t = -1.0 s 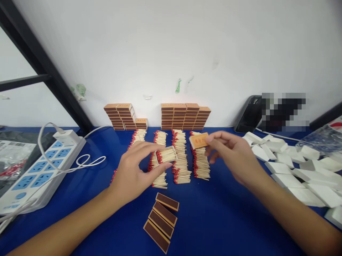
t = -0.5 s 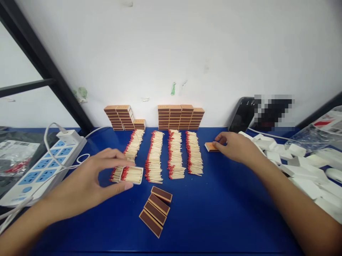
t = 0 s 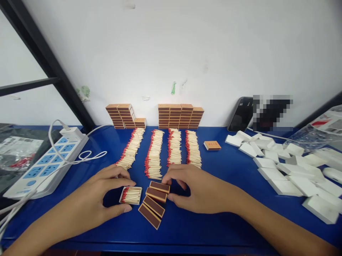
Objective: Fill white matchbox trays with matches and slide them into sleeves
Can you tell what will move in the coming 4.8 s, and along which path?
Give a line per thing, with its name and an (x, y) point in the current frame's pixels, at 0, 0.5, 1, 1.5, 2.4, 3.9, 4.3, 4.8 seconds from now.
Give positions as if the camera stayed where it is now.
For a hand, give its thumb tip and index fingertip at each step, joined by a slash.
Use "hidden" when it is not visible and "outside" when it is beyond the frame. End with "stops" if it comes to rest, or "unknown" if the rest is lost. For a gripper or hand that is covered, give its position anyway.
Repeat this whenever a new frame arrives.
orange matchbox sleeve: (159, 187) (172, 151) (167, 156) (168, 157) (166, 158) (216, 142) (214, 143) (209, 143)
white matchbox tray: (131, 182) (129, 197) stops
white matchbox tray: hidden hidden (157, 156) (156, 157) (154, 159) (131, 193) stops
right hand: (172, 199)/(165, 193) (177, 150)/(178, 150) (172, 156)/(176, 156) (174, 152)/(173, 156) (168, 167)/(171, 160) (215, 145)/(216, 140) (211, 144)/(210, 136) (170, 204)/(167, 193)

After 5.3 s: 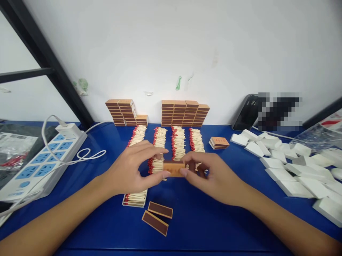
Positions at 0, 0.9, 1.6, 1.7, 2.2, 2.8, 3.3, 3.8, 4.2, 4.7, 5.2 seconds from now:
orange matchbox sleeve: (174, 169) (175, 161) (180, 164) (179, 164) (181, 158) (210, 132) (220, 139) stops
orange matchbox sleeve: (160, 210) (160, 210) (160, 210) (160, 210) (160, 210) (160, 210) (160, 210) (160, 210) (160, 207) (175, 168) (173, 162)
white matchbox tray: hidden (161, 164) (165, 166) (165, 164) (167, 161) (171, 163) (173, 183) (174, 192) stops
left hand: (168, 172)/(171, 154) (174, 171)/(176, 154) (161, 161)/(178, 154) (161, 161)/(177, 150) (174, 173)/(172, 153) (170, 171)/(171, 156) (171, 196)/(171, 178) (169, 173)/(171, 165) (163, 160)/(166, 157) (173, 179)/(176, 157) (174, 172)/(170, 155)
right hand: (179, 173)/(181, 174) (179, 163)/(181, 162) (185, 157)/(178, 170) (184, 157)/(177, 168) (186, 166)/(180, 149) (211, 141)/(209, 130) (220, 139)/(218, 130) (166, 229)/(163, 210) (169, 211)/(167, 208) (182, 160)/(183, 168) (180, 164)/(185, 159)

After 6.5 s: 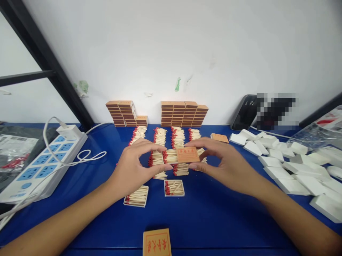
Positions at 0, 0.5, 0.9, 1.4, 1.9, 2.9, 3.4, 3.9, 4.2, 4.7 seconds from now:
orange matchbox sleeve: (188, 154) (229, 130) (228, 139) (226, 157) stops
orange matchbox sleeve: (157, 242) (157, 242) (157, 242) (157, 242) (170, 201) (177, 160) (201, 155) (220, 155) (228, 155) (229, 152)
white matchbox tray: (170, 156) (178, 173) (178, 180) (176, 187) (175, 187) (174, 187) (174, 187) (174, 187) hidden hidden
white matchbox tray: hidden hidden hidden hidden hidden (164, 163) (174, 165) (176, 187) stops
left hand: (172, 166)/(167, 151) (174, 181)/(174, 167) (175, 189)/(174, 175) (173, 198)/(173, 183) (172, 190)/(175, 172) (174, 172)/(171, 155) (176, 178)/(174, 158) (175, 202)/(179, 180) (171, 201)/(182, 174) (171, 203)/(184, 174)
right hand: (191, 163)/(187, 148) (229, 134)/(229, 132) unknown

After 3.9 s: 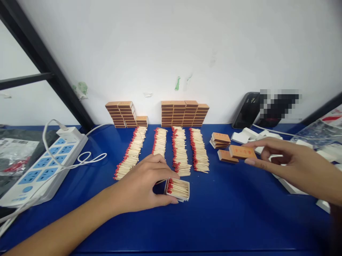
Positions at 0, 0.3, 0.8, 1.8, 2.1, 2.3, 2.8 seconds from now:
orange matchbox sleeve: (227, 156) (227, 156) (227, 156) (226, 154) (242, 146) (232, 130) (216, 136)
orange matchbox sleeve: (222, 154) (230, 154) (231, 151) (228, 148) (244, 140) (234, 125) (222, 130)
left hand: (177, 204)/(180, 181) (173, 203)/(183, 175) (173, 204)/(185, 175) (179, 210)/(181, 175) (178, 209)/(180, 175) (177, 209)/(180, 174) (177, 208)/(179, 172)

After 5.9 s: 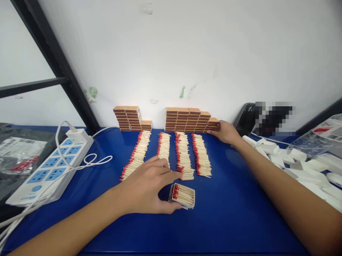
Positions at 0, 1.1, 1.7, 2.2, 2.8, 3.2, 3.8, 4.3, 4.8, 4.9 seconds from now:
white matchbox tray: (183, 195) (183, 195) (183, 195) (183, 195) (191, 182) (192, 143) (186, 146) (187, 146) (188, 149) (188, 149)
left hand: (181, 206)/(184, 178) (180, 206)/(175, 189) (180, 207)/(175, 188) (180, 210)/(177, 188) (181, 209)/(172, 194) (183, 195)/(177, 177) (185, 143)/(175, 150) (184, 146)/(177, 151) (183, 151)/(181, 148) (182, 151)/(181, 147)
right hand: (207, 131)/(210, 128) (210, 126)/(213, 129) (210, 125)/(214, 127) (186, 177)/(191, 167) (196, 197)/(193, 184) (187, 149)/(189, 142) (184, 153)/(184, 142) (190, 149)/(190, 150) (191, 153)/(192, 151) (190, 153)/(192, 151)

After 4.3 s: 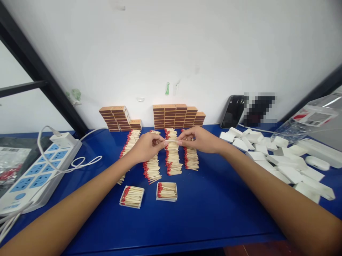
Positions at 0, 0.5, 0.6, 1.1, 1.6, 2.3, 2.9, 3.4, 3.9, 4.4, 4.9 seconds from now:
white matchbox tray: (167, 191) (167, 191) (167, 191) (167, 191) (167, 191) (167, 191) (167, 191) (167, 191) (172, 148) (165, 143) (152, 152)
white matchbox tray: (172, 143) (173, 145) (173, 145) (172, 143) (172, 142) (198, 126) (227, 136) stops
left hand: (170, 142)/(166, 148) (170, 148)/(169, 144) (169, 148)/(169, 144) (167, 147)/(168, 142) (166, 145)/(169, 141) (165, 140)/(165, 136) (166, 141)/(166, 138) (166, 141)/(166, 138) (167, 138)/(159, 149) (164, 137)/(159, 145) (148, 149)/(148, 151)
right hand: (175, 145)/(178, 146) (177, 149)/(179, 147) (177, 149)/(179, 147) (179, 146)/(179, 145) (179, 145)/(179, 144) (205, 128)/(207, 129) (224, 129)/(227, 129) (178, 205)/(179, 188) (176, 155)/(177, 149) (166, 151)/(170, 144) (154, 154)/(155, 149)

